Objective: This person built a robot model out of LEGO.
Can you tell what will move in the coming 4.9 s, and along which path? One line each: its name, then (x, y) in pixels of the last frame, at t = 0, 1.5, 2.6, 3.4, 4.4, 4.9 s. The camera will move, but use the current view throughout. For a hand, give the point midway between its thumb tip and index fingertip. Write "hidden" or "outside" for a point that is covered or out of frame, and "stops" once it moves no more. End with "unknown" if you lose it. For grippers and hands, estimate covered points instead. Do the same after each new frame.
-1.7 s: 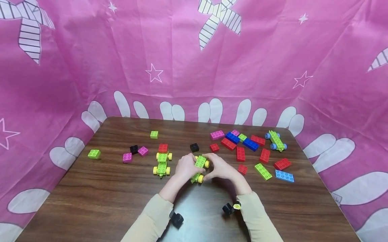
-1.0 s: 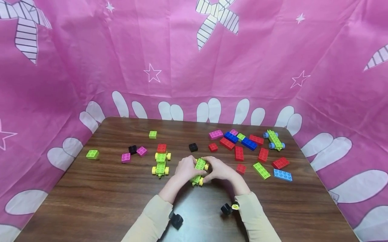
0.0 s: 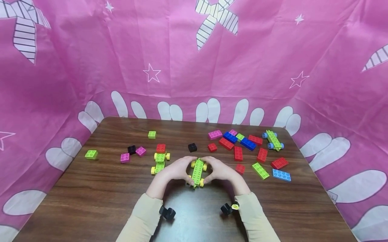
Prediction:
left hand: (199, 172) (203, 174) (197, 161) (149, 132) (144, 150) (144, 152)

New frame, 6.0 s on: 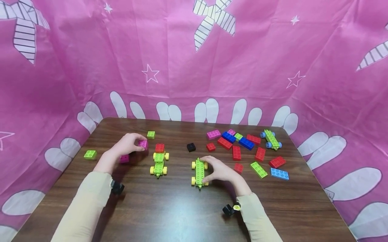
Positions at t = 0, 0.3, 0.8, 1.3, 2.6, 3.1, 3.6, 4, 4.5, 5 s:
pink square brick: (143, 144) (143, 138) (163, 142) (188, 153) (199, 163) stops
left hand: (147, 145) (148, 139) (168, 142) (195, 155) (206, 165) stops

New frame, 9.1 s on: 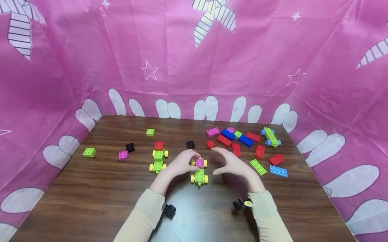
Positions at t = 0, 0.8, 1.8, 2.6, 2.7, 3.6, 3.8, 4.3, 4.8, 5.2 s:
lime green flat rectangular plate: (258, 167) (258, 167) (258, 168) (255, 167) (254, 166) (251, 167) (251, 167) (250, 163) (245, 157) (233, 153)
right hand: (216, 161) (256, 161) (262, 169) (258, 167) (257, 167) (254, 168) (254, 168) (253, 163) (247, 157) (234, 154)

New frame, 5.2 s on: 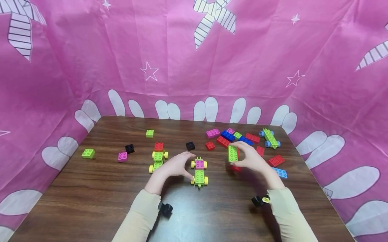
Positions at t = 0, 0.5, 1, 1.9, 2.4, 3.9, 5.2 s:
lime green flat rectangular plate: (233, 154) (214, 156) (202, 161) (201, 165) stops
right hand: (235, 155) (216, 156) (203, 162) (200, 166) stops

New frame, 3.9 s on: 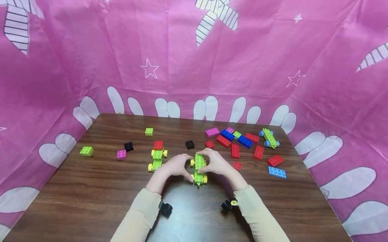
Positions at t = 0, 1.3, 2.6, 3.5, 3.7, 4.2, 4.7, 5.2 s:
left hand: (197, 170) (197, 171) (197, 169) (200, 161) (201, 162) unknown
right hand: (200, 163) (200, 164) (201, 161) (216, 146) (215, 145) (212, 146) stops

